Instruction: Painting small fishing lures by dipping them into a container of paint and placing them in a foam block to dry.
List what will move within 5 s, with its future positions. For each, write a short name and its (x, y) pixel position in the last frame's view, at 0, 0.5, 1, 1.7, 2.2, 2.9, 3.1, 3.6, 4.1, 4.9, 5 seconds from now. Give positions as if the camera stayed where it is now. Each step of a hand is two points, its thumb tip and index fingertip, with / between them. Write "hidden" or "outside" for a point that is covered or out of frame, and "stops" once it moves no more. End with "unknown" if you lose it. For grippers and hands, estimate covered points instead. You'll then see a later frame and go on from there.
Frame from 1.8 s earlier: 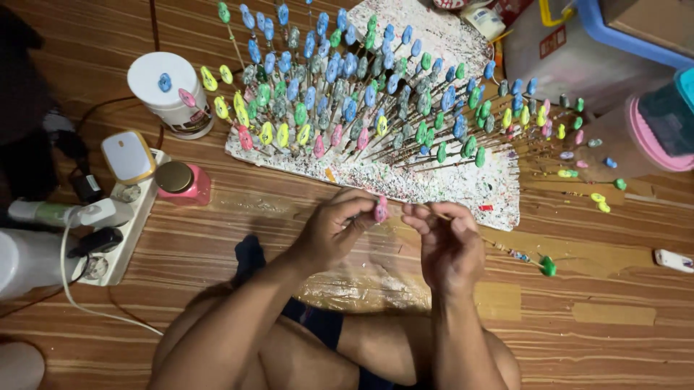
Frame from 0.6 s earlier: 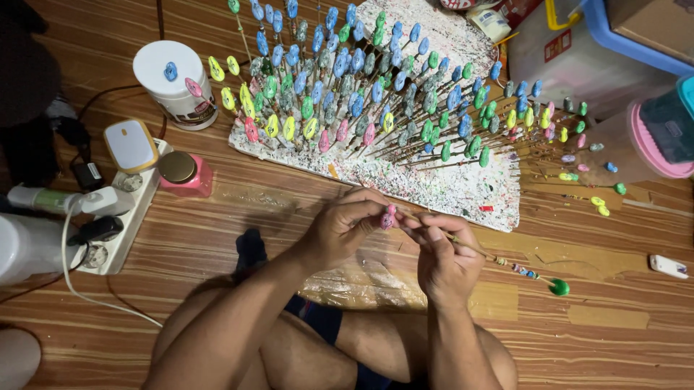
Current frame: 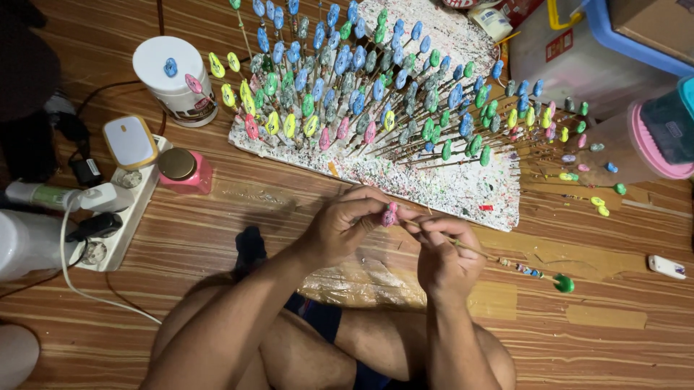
pink lure on a stick: (389, 214) (370, 177) (371, 177) (381, 186) (380, 211) (377, 214) (376, 214) (378, 214) (372, 180) (377, 174) (376, 175)
paint-coated stick with green lure top: (564, 284) (469, 222) (460, 215) (538, 219) (543, 239) (545, 239) (545, 241) (546, 249) (544, 218) (507, 204) (506, 204)
left hand: (388, 215)/(392, 224) (368, 188)/(373, 195) (366, 186)/(376, 190) (371, 195)/(379, 193) (373, 204)/(386, 218) (373, 205)/(382, 221) (373, 205)/(383, 221) (376, 205)/(383, 225) (359, 185)/(371, 188) (362, 189)/(371, 185) (364, 191)/(372, 184)
right hand: (436, 231)/(429, 227) (393, 208)/(388, 205) (387, 206)/(381, 203) (441, 198)/(434, 196) (430, 229)/(422, 224) (422, 230)/(415, 226) (423, 231)/(417, 227) (427, 227)/(422, 220) (458, 195)/(453, 196) (448, 197)/(445, 197) (446, 197)/(444, 199)

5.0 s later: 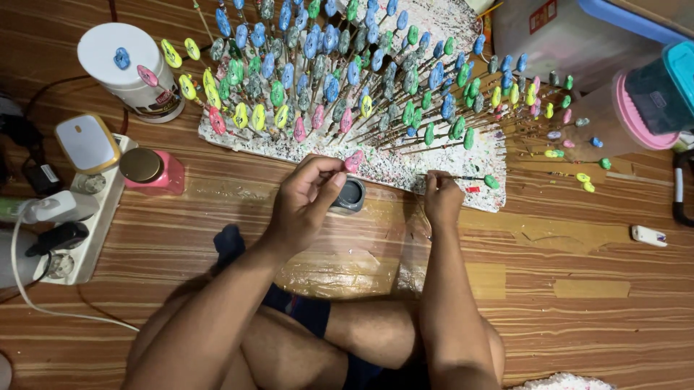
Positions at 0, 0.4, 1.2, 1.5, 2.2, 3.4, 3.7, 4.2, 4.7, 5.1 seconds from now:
pink lure on a stick: (354, 161) (361, 168) (365, 177) (383, 169) (447, 140) (426, 130) (419, 130) (438, 134) stops
left hand: (341, 179)/(350, 172) (349, 185)/(354, 177) (363, 195)/(366, 187) (367, 188)/(368, 178) (349, 167)/(343, 158) (350, 172)/(345, 164) (350, 170)/(345, 163) (360, 168)/(352, 161) (363, 187)/(361, 179) (486, 267)/(488, 252)
right hand: (432, 179)/(429, 180) (424, 177)/(426, 176) (368, 217)/(364, 205) (377, 210)/(376, 202) (412, 153)/(415, 153) (396, 150)/(398, 150) (393, 150)/(396, 148) (394, 168)/(403, 159) (422, 221)/(428, 214) (527, 317)/(530, 309)

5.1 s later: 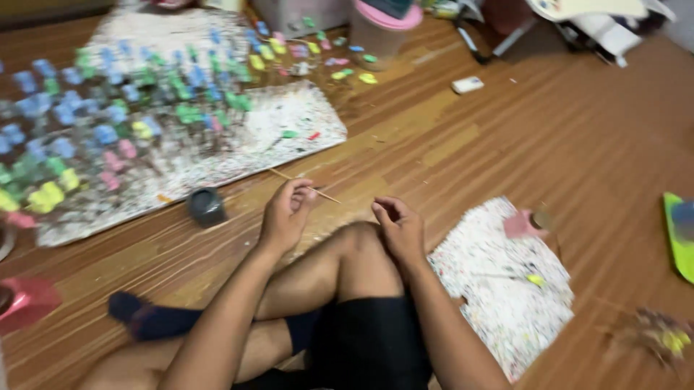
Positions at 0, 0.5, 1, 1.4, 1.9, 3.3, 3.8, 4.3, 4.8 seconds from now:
paint-coated stick with green lure top: (288, 134) (288, 134) (288, 134) (288, 134) (288, 134) (317, 132) (269, 169) (258, 173) (253, 176)
yellow lure on a stick: (535, 280) (535, 280) (539, 263) (517, 212) (229, 160) outside outside outside outside
left hand: (316, 196)/(312, 185) (426, 216)/(433, 201) (420, 217)/(425, 201) (355, 208)/(355, 193) (187, 234)/(183, 222) (116, 221)/(131, 211) (95, 218)/(120, 210) stops
right hand: (377, 208)/(378, 201) (462, 270)/(463, 272) (486, 267)/(480, 260) (454, 215)/(447, 212) (263, 198)/(261, 199) (259, 157)/(254, 166) (213, 206)/(212, 215) (199, 210)/(208, 222) (194, 211)/(206, 222)

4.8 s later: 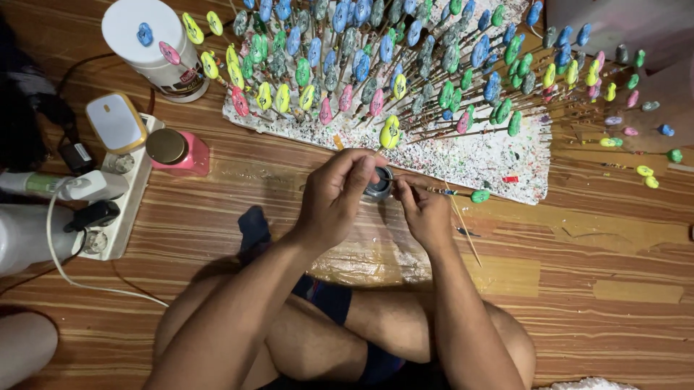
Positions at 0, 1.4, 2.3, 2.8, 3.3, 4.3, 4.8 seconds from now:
paint-coated stick with green lure top: (479, 196) (480, 188) (552, 190) (588, 271) (588, 272) (584, 272) (561, 250)
yellow lure on a stick: (389, 132) (373, 141) (379, 153) (386, 188) (387, 192) (382, 190) (364, 152)
left hand: (369, 163)/(385, 165) (365, 164)/(377, 173) (368, 173)/(378, 182) (386, 195)/(394, 203) (384, 199)/(392, 206) (383, 198)/(387, 204) (350, 166)/(368, 175)
right hand: (396, 182)/(394, 197) (396, 187)/(389, 183) (457, 181)/(445, 181) (450, 203)/(443, 189) (447, 203)/(440, 193) (440, 203)/(435, 197) (457, 181)/(446, 172)

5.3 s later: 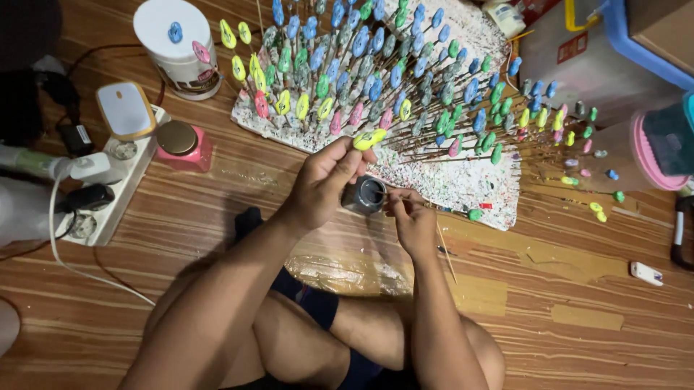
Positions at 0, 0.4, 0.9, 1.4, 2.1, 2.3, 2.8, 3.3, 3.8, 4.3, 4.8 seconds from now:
paint-coated stick with green lure top: (474, 214) (467, 206) (486, 206) (555, 245) (557, 241) (556, 241) (554, 248) (595, 264) (511, 213) (499, 213) (511, 205)
yellow lure on a stick: (369, 139) (372, 139) (384, 153) (391, 191) (388, 194) (386, 194) (387, 195) (387, 178) (401, 165) (413, 160) (425, 181)
left hand: (356, 154)/(373, 163) (361, 156)/(379, 164) (369, 163)/(382, 157) (382, 184)/(395, 188) (385, 185)/(399, 191) (383, 185)/(397, 190) (385, 188)/(399, 191) (373, 178)/(387, 181) (370, 173)/(378, 181) (384, 177)/(394, 172) (402, 200)/(402, 189)
right hand: (393, 196)/(389, 195) (389, 197)/(384, 194) (402, 194)/(393, 191) (449, 221)/(443, 215) (431, 219)/(427, 215) (429, 220)/(425, 216) (433, 217)/(429, 212) (480, 192)/(471, 187) (455, 195)/(455, 201) (449, 194)/(451, 192) (414, 212)/(417, 201)

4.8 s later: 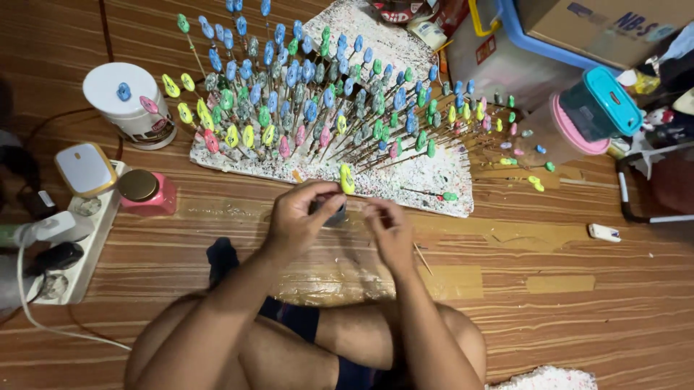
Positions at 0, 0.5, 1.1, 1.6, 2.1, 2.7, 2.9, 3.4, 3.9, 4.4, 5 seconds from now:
yellow lure on a stick: (347, 179) (418, 169) (426, 150) (414, 146) (406, 145) (421, 143) stops
pink lure on a stick: hidden hidden hidden hidden hidden hidden hidden outside outside outside (655, 362)
left hand: (342, 202)/(341, 193) (344, 193)/(344, 178) (324, 181)/(325, 172) (329, 183)/(327, 177) (328, 184)/(326, 177) (337, 184)/(338, 178) (368, 202)/(369, 196) (502, 297)/(501, 276) (545, 354)/(562, 339) (543, 341)/(553, 324) (419, 257)/(420, 236)
right hand: (366, 214)/(366, 203) (388, 202)/(391, 200) (393, 167)/(394, 167) (384, 165)/(386, 166) (380, 167)/(381, 166) (384, 172)/(389, 168) (407, 201)/(411, 195) (518, 330)/(520, 326) outside outside (527, 298)/(521, 280)

